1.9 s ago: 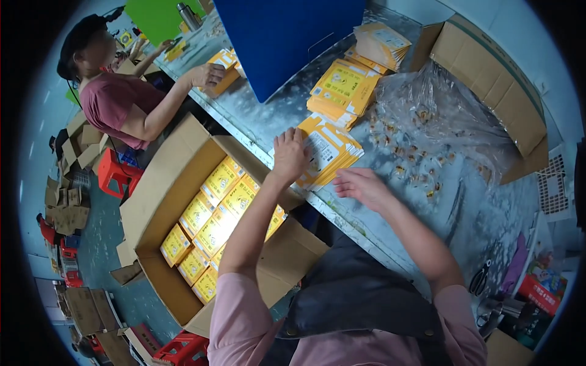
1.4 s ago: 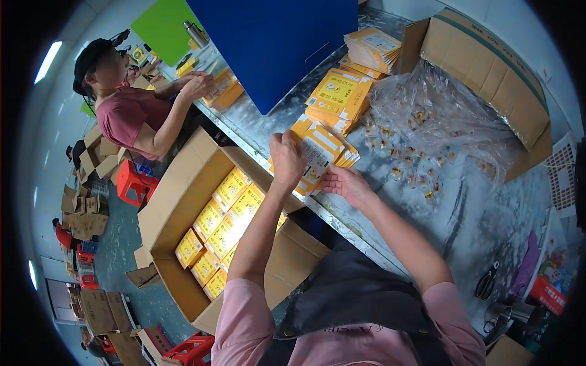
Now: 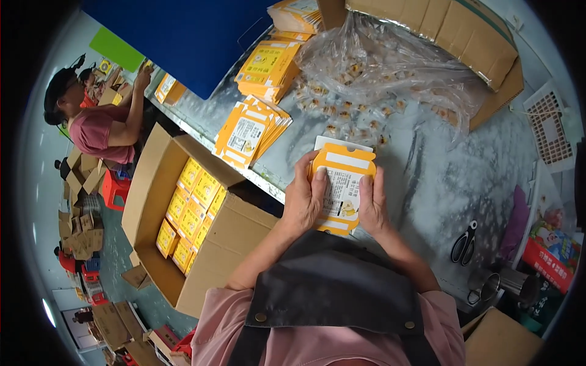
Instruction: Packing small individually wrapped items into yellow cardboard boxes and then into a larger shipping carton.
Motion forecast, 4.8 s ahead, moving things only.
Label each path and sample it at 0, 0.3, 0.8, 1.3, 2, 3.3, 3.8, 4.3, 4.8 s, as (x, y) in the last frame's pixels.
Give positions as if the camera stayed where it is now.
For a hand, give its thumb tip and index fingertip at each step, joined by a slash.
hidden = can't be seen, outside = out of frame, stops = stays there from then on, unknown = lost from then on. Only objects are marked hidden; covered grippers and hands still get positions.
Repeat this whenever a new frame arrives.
yellow cardboard box: (342, 188) (341, 201) (335, 210) (297, 182) (298, 188) (297, 182) (331, 172) (328, 177) (325, 173)
bunch of small wrapped candies: hidden hidden (367, 140) (367, 138) (376, 164) (364, 172) (370, 183) hidden hidden
left hand: (322, 173)/(313, 154) (317, 174)/(318, 178) (327, 186)/(319, 191) (259, 171)/(265, 173) (308, 231)/(307, 173) (303, 213)/(296, 157) (330, 204)/(337, 147) (331, 207)/(332, 152) (330, 202)/(320, 149)
right hand: (364, 178)/(358, 167) (365, 180)/(360, 174) (350, 184)/(352, 189) (371, 156)/(375, 133) (352, 164)/(346, 148) (372, 194)/(374, 154) (365, 202)/(375, 160) (364, 188)/(360, 176) (374, 168)/(370, 157)

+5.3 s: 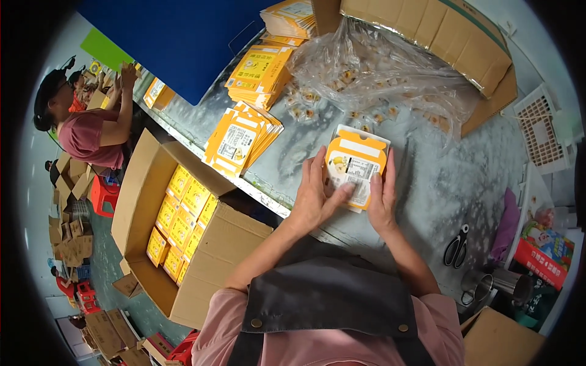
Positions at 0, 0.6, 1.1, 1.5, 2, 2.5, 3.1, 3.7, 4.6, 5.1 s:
yellow cardboard box: (353, 169) (347, 193) (342, 197) (341, 198) (318, 189) (251, 219) (173, 266) stops
yellow cardboard box: (233, 144) (233, 144) (233, 144) (233, 144) (233, 144) (233, 144) (233, 144) (233, 144) (245, 139) (252, 153)
left hand: (349, 189)/(319, 148) (324, 175)/(326, 171) (319, 176)/(319, 170) (332, 184)/(324, 180) (299, 175)/(271, 150) (262, 249)/(242, 218) (188, 276)/(163, 254) (166, 233)/(154, 221) (230, 136)/(225, 127) (234, 149)/(230, 141)
right hand: (376, 176)/(390, 151) (377, 174)/(368, 170) (365, 170)/(359, 169) (361, 175)/(358, 169) (341, 172)/(335, 165) (324, 212)/(305, 219) (241, 221)/(245, 228) (266, 180)/(269, 181) (258, 142)/(261, 143) (265, 155)/(272, 151)

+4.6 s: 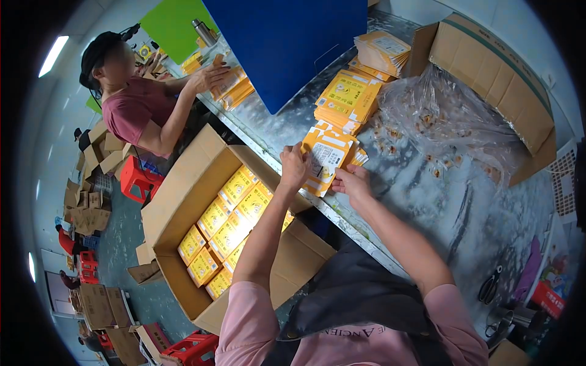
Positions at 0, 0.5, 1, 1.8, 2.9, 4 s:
yellow cardboard box: (323, 161) (345, 178) (401, 207) (411, 214) (407, 223) (393, 218)
left hand: (307, 154)/(301, 144) (328, 171)/(318, 161) (377, 196)/(370, 184) (391, 216)/(376, 196) (393, 205)/(379, 185) (377, 201)/(371, 192)
right hand: (337, 167)/(338, 168) (359, 183)/(363, 180) (405, 218)/(409, 203) (437, 206)/(428, 194) (431, 208)/(422, 195) (425, 182)/(431, 173)

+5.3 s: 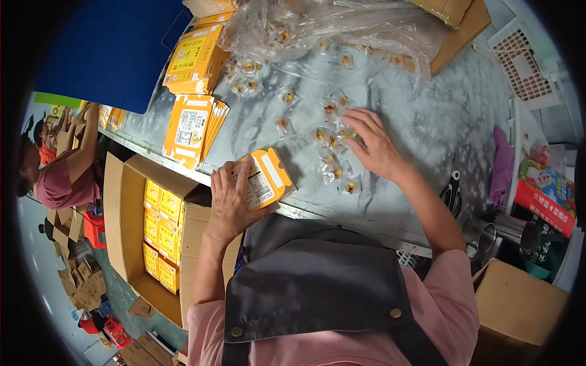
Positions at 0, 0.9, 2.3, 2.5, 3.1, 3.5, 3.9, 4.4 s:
yellow cardboard box: (255, 183) (256, 182) hidden (257, 165) (282, 158) (290, 159) (292, 164) (297, 161)
bunch of small wrapped candies: (336, 148) (343, 153) (347, 165) (344, 167) (337, 166) (343, 161) (337, 163) hidden
right hand: (353, 139)/(347, 118) (337, 197)/(334, 169) (370, 195)/(373, 151) (369, 188)/(365, 157) (342, 198)/(347, 140) (350, 189)/(358, 141) (334, 175)/(336, 142) (342, 163)/(340, 142)

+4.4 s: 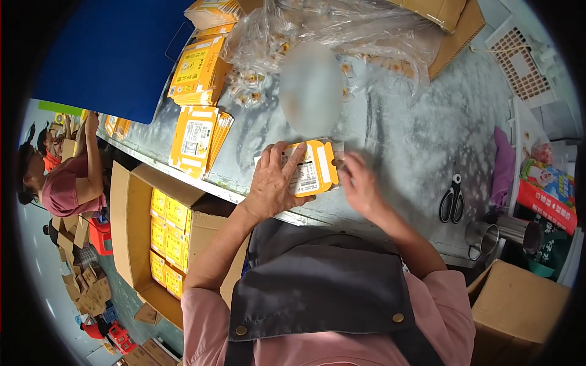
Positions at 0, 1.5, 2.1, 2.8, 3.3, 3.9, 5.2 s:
yellow cardboard box: (301, 170) (321, 171) (312, 186) (290, 166) (238, 209) (183, 295) (188, 293)
left hand: (307, 197)/(305, 143) (293, 160)/(299, 159) (294, 167)/(290, 172) (260, 157)/(233, 140) (258, 240)/(224, 216) (197, 296)/(169, 280) (171, 205)/(158, 195)
right hand: (345, 171)/(343, 151) (351, 150)/(338, 142) (332, 158)/(325, 160) (316, 153)/(310, 139) (248, 219)/(230, 183) (204, 223)/(211, 228) (228, 149)/(232, 152)

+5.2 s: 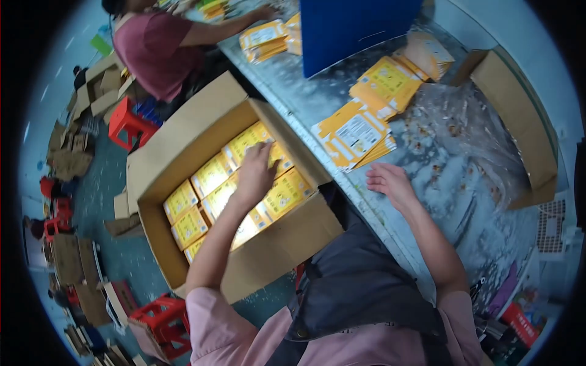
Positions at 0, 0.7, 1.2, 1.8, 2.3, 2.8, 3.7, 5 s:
yellow cardboard box: (353, 135) (361, 137) (358, 135) (357, 131) (413, 181) (430, 203) (437, 215) (450, 219)
left hand: (276, 164)/(270, 144) (338, 129)/(334, 116) (339, 134)/(337, 123) (343, 126)/(333, 120) (392, 165)/(382, 162) (403, 186)/(400, 194) (424, 206)/(410, 197) (435, 208)/(425, 171)
right hand: (376, 165)/(371, 167) (365, 146)/(366, 148) (364, 149)/(373, 147) (373, 144)/(376, 141) (428, 192)/(425, 182) (437, 212)/(440, 196) (436, 215)/(429, 197) (460, 218)/(464, 199)

